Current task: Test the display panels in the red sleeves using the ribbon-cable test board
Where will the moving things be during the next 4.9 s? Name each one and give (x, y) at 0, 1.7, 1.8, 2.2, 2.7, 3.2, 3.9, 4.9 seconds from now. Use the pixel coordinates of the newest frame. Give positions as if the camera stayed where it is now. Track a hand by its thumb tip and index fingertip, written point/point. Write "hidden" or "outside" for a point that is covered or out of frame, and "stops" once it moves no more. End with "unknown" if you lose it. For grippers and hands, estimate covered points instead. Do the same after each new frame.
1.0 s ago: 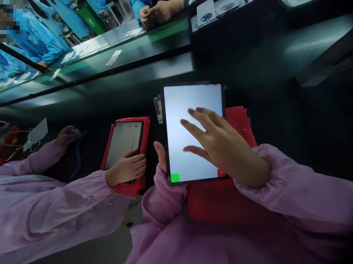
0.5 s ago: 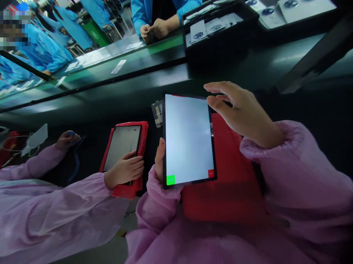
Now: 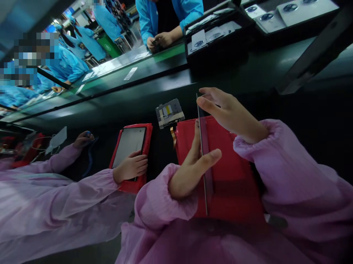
display panel with silver back: (203, 154) (204, 163) (208, 157) (245, 148) (215, 154) (212, 155) stops
gold ribbon cable: (173, 137) (173, 137) (173, 137) (173, 137) (173, 137) (191, 154) (189, 152) (165, 168)
left hand: (222, 150)/(206, 123) (153, 142)/(156, 139) (160, 166)/(163, 164) (189, 182)/(192, 165) (192, 177)/(188, 160) (194, 176)/(194, 161) (194, 176)/(194, 161) (159, 170)/(161, 157)
right hand: (196, 100)/(196, 91) (200, 106)/(207, 89) (207, 103)/(210, 89) (254, 103)/(242, 91) (225, 122)/(220, 114) (212, 189)/(206, 191) (213, 185)/(209, 189) (239, 119)/(243, 120)

